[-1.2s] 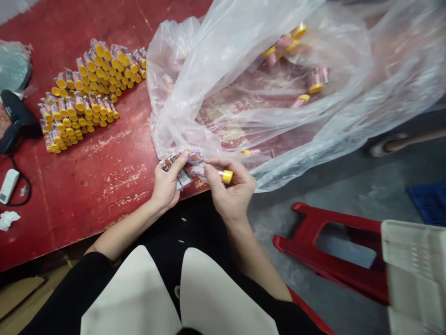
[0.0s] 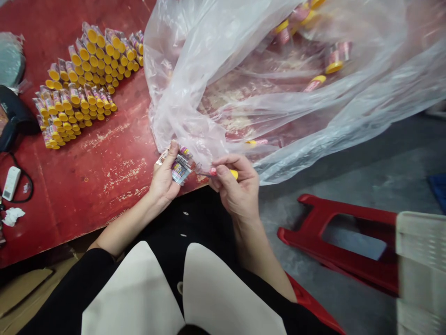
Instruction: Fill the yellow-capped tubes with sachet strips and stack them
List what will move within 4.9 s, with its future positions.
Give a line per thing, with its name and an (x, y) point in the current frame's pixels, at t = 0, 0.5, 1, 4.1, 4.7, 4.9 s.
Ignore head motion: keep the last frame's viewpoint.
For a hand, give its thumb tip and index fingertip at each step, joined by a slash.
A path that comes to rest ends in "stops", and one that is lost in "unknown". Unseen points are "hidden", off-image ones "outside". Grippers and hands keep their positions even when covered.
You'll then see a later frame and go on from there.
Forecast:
bunch of printed sachet strips: (176, 165) (181, 171) (176, 167) (136, 160) (168, 155) (166, 156)
yellow-capped tube: (222, 173) (220, 172) (201, 168) hidden hidden hidden
yellow-capped tube: (315, 84) (315, 84) (315, 84) (183, 155) (198, 156) (203, 157)
left hand: (181, 137)/(179, 149) (184, 146)/(184, 152) (194, 152)/(183, 148) (133, 141)/(133, 136) (171, 137)/(169, 155) (166, 136)/(166, 154)
right hand: (214, 167)/(211, 165) (212, 172)/(213, 166) (208, 185)/(206, 168) (175, 153)/(176, 154) (194, 145)/(190, 155) (205, 152)/(201, 136)

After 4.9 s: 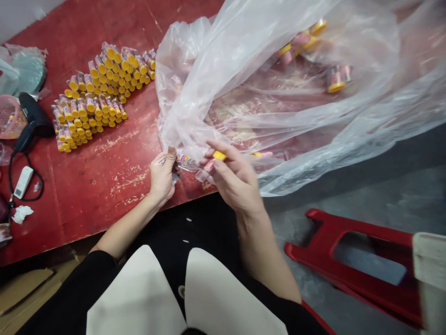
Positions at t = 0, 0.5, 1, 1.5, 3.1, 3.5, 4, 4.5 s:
bunch of printed sachet strips: (174, 163) (179, 174) (179, 183) (152, 169) (188, 149) (197, 156) (191, 164) (183, 169)
yellow-capped tube: (211, 165) (216, 175) (191, 175) (154, 155) (129, 106) stops
yellow-capped tube: hidden hidden hidden hidden hidden (234, 152) (248, 150) (208, 173)
left hand: (176, 144)/(175, 161) (181, 149)/(186, 160) (193, 167)/(190, 156) (156, 147)/(159, 142) (204, 133)/(190, 144) (205, 135)/(195, 152) (202, 144)/(195, 159) (189, 143)/(193, 148)
right hand: (213, 161)/(209, 146) (215, 181)/(224, 170) (201, 186)/(196, 173) (170, 161)/(160, 152) unknown

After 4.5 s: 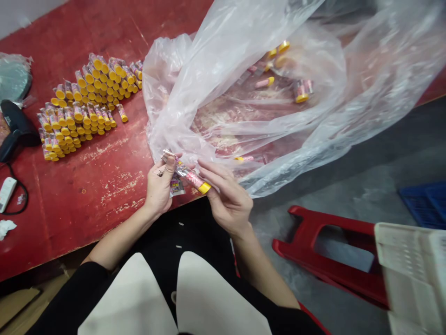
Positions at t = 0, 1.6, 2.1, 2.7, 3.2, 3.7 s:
bunch of printed sachet strips: (172, 177) (149, 175) (176, 166) (173, 170) (172, 176) (169, 172)
yellow-capped tube: (196, 181) (122, 114) stops
yellow-capped tube: (264, 83) (255, 83) (211, 166) (215, 174) (207, 176) (207, 176)
left hand: (177, 153)/(181, 156) (150, 158)/(149, 157) (183, 147)/(179, 150) (175, 145)/(174, 157) (183, 150)/(180, 160) (187, 159)/(177, 155)
right hand: (206, 188)/(200, 173) (258, 79)/(252, 82) (185, 158)/(190, 157) (205, 177)/(213, 150) (207, 183)/(213, 170) (212, 188)/(215, 173)

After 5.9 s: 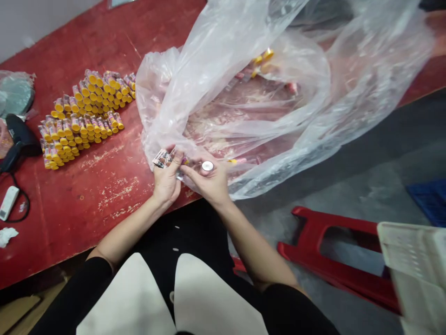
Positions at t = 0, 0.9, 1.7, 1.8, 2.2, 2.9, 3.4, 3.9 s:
bunch of printed sachet strips: (167, 161) (157, 170) (161, 168) (159, 168) (158, 171) (161, 177) (159, 172) (155, 174)
yellow-capped tube: hidden (195, 169) (199, 182) (202, 181) (206, 184) (186, 186) (195, 179) (188, 177)
left hand: (183, 149)/(172, 147) (162, 153)/(158, 166) (180, 159)/(171, 166) (178, 158)/(169, 165) (174, 162)/(166, 167) (171, 161)/(167, 170) (168, 158)/(165, 165) (167, 155)/(164, 166)

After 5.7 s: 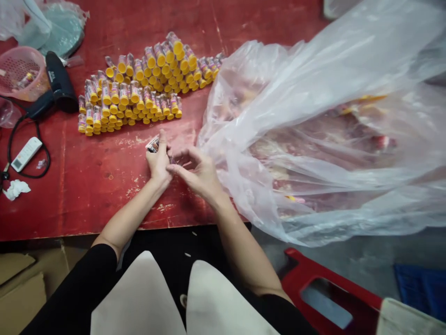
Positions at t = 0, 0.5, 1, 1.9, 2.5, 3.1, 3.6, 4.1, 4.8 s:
bunch of printed sachet strips: (155, 146) (236, 183) (236, 179) (234, 183) (241, 182) (244, 182) (243, 188) (217, 186) (157, 163)
yellow-capped tube: (295, 199) (295, 199) (291, 192) (329, 204) (305, 206) (338, 207) (288, 215) (244, 192) (174, 93)
left hand: (162, 125)/(165, 140) (269, 180)/(239, 182) (271, 174)/(246, 176) (266, 177)/(243, 182) (272, 179)/(249, 183) (277, 178)/(250, 184) (289, 189)/(253, 186) (257, 193)/(237, 169) (162, 150)/(160, 144)
right hand: (173, 156)/(176, 156) (277, 186)/(259, 189) (298, 197)/(289, 191) (317, 208)/(337, 192) (285, 196)/(279, 196) (339, 209)/(344, 191) (286, 226)/(318, 217) (251, 204)/(260, 198) (180, 96)/(178, 91)

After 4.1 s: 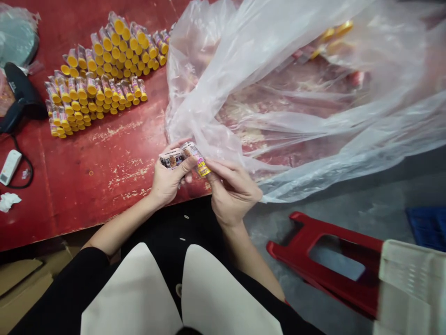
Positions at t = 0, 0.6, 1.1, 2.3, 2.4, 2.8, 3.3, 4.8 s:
bunch of printed sachet strips: (172, 160) (128, 152) (159, 156) (185, 151) (187, 152) (193, 152) (192, 154) (157, 161)
yellow-capped tube: (198, 160) (128, 82) (147, 86) stops
yellow-capped tube: hidden hidden hidden (273, 139) (268, 138) (261, 142) (266, 160) (177, 159)
left hand: (200, 156)/(191, 141) (130, 139)/(127, 134) (170, 137)/(166, 143) (199, 122)/(186, 143) (204, 125)/(190, 144) (219, 132)/(200, 144) (218, 136)/(199, 150) (169, 144)/(172, 145)
right hand: (206, 170)/(206, 161) (132, 82)/(131, 78) unknown

